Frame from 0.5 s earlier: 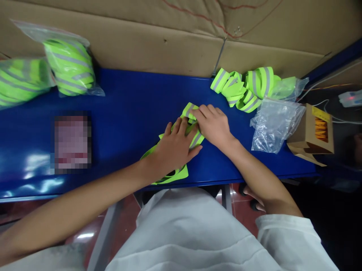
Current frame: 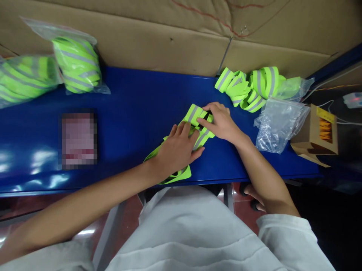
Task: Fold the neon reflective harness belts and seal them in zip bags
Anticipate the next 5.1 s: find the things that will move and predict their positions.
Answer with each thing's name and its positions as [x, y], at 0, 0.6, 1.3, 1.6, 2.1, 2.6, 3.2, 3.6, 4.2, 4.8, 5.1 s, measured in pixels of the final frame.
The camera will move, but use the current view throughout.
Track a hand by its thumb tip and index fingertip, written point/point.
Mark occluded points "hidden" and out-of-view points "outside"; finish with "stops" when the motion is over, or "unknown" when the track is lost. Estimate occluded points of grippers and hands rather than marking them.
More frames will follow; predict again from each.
neon reflective harness belt: [184, 143] [197, 139] [197, 139] [195, 145] [184, 135] [196, 133] [194, 131] [191, 131] [193, 130] [190, 129] [188, 125]
left hand: [201, 147]/[196, 132] [202, 147]/[203, 129] [193, 166]/[196, 159] [186, 178]/[193, 177] [167, 142]/[162, 130] [189, 140]/[186, 132] [186, 158]/[185, 137] [178, 155]/[180, 142] [185, 160]/[190, 141] unknown
right hand: [197, 120]/[201, 112] [202, 118]/[197, 113] [195, 124]/[192, 111] [188, 134]/[190, 113] [190, 125]/[195, 107] [193, 121]/[199, 105] [194, 118]/[202, 103] stops

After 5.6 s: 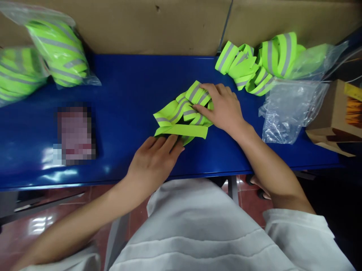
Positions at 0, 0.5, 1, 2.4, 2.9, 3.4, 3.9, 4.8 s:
neon reflective harness belt: [184, 114] [186, 116] [192, 122] [190, 124] [189, 125] [186, 125] [184, 125] [183, 128]
left hand: [178, 148]/[181, 144] [194, 150]/[202, 137] [181, 127]/[185, 127] [194, 167]/[199, 164] [176, 163]/[184, 155] [177, 144]/[160, 115] [163, 147]/[158, 130] [165, 146]/[155, 134]
right hand: [193, 105]/[202, 86] [193, 106]/[202, 87] [194, 106]/[201, 87] [190, 110]/[196, 91] stops

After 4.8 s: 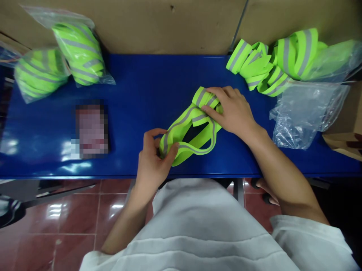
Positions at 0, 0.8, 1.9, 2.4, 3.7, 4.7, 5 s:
neon reflective harness belt: [192, 128] [188, 126] [197, 118] [206, 111] [203, 119] [204, 122] [206, 119]
left hand: [174, 145]/[164, 133] [170, 151]/[174, 140] [170, 147]/[187, 131] [184, 145]/[195, 137] [203, 146]/[208, 136] [208, 130]/[199, 92] [216, 152]/[229, 130]
right hand: [203, 108]/[207, 90] [199, 113]/[203, 94] [206, 107]/[215, 90] [210, 101]/[223, 83] [201, 120]/[203, 94] [201, 109]/[204, 91] [201, 111]/[204, 100]

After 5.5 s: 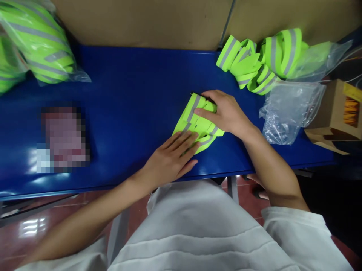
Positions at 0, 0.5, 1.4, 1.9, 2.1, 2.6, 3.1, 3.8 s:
neon reflective harness belt: [197, 123] [199, 119] [194, 121] [194, 130] [198, 128] [195, 128] [203, 119] [191, 131]
left hand: [195, 161]/[200, 145] [188, 144]/[193, 140] [198, 149]/[207, 136] [198, 162]/[206, 152] [197, 153]/[205, 143] [194, 141]/[205, 133] [193, 125]/[201, 115] [199, 142]/[195, 103]
right hand: [194, 111]/[198, 98] [196, 108]/[202, 94] [193, 121]/[188, 115] [200, 133]/[182, 137] [201, 132]/[189, 136] [214, 130]/[206, 122] [198, 135]/[192, 107] [190, 142]/[180, 122]

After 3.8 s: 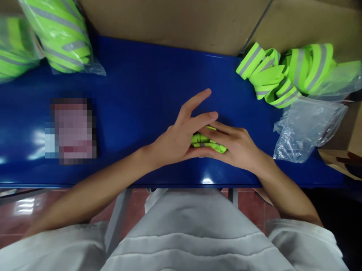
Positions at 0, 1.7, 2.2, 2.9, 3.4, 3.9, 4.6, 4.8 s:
neon reflective harness belt: [207, 141] [212, 205] [219, 206] [241, 109] [227, 124] [229, 125] [220, 135] [220, 135]
clear zip bag: [308, 128] hidden [263, 98] [166, 118] [171, 116] [173, 119] [176, 118] [174, 123]
right hand: [203, 150]/[195, 130] [203, 213]/[192, 203] [214, 215]/[199, 205] [250, 94]/[246, 87] [231, 110]/[228, 101] [232, 113]/[229, 101] [214, 125]/[212, 116] [214, 124]/[211, 114]

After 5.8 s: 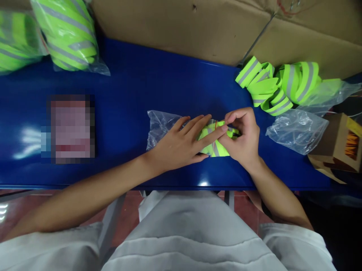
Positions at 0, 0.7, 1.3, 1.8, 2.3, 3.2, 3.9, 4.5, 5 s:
neon reflective harness belt: [216, 140] [211, 128] [202, 130] [185, 134] [175, 135] [187, 148] [194, 156] [195, 156] [198, 160]
clear zip bag: [182, 133] [179, 127] [173, 126] [176, 130] [176, 132] [186, 146] [195, 150] [197, 149] [199, 153]
left hand: [207, 152]/[225, 129] [206, 149]/[215, 112] [202, 139]/[210, 105] [201, 147]/[223, 124] [204, 145]/[223, 120] [206, 167]/[210, 83] [192, 121]/[186, 124] [188, 116]/[187, 123] [192, 124]/[191, 129]
right hand: [219, 130]/[230, 124] [211, 133]/[218, 109] [215, 133]/[209, 111] [204, 139]/[214, 133] [217, 150]/[202, 149] unknown

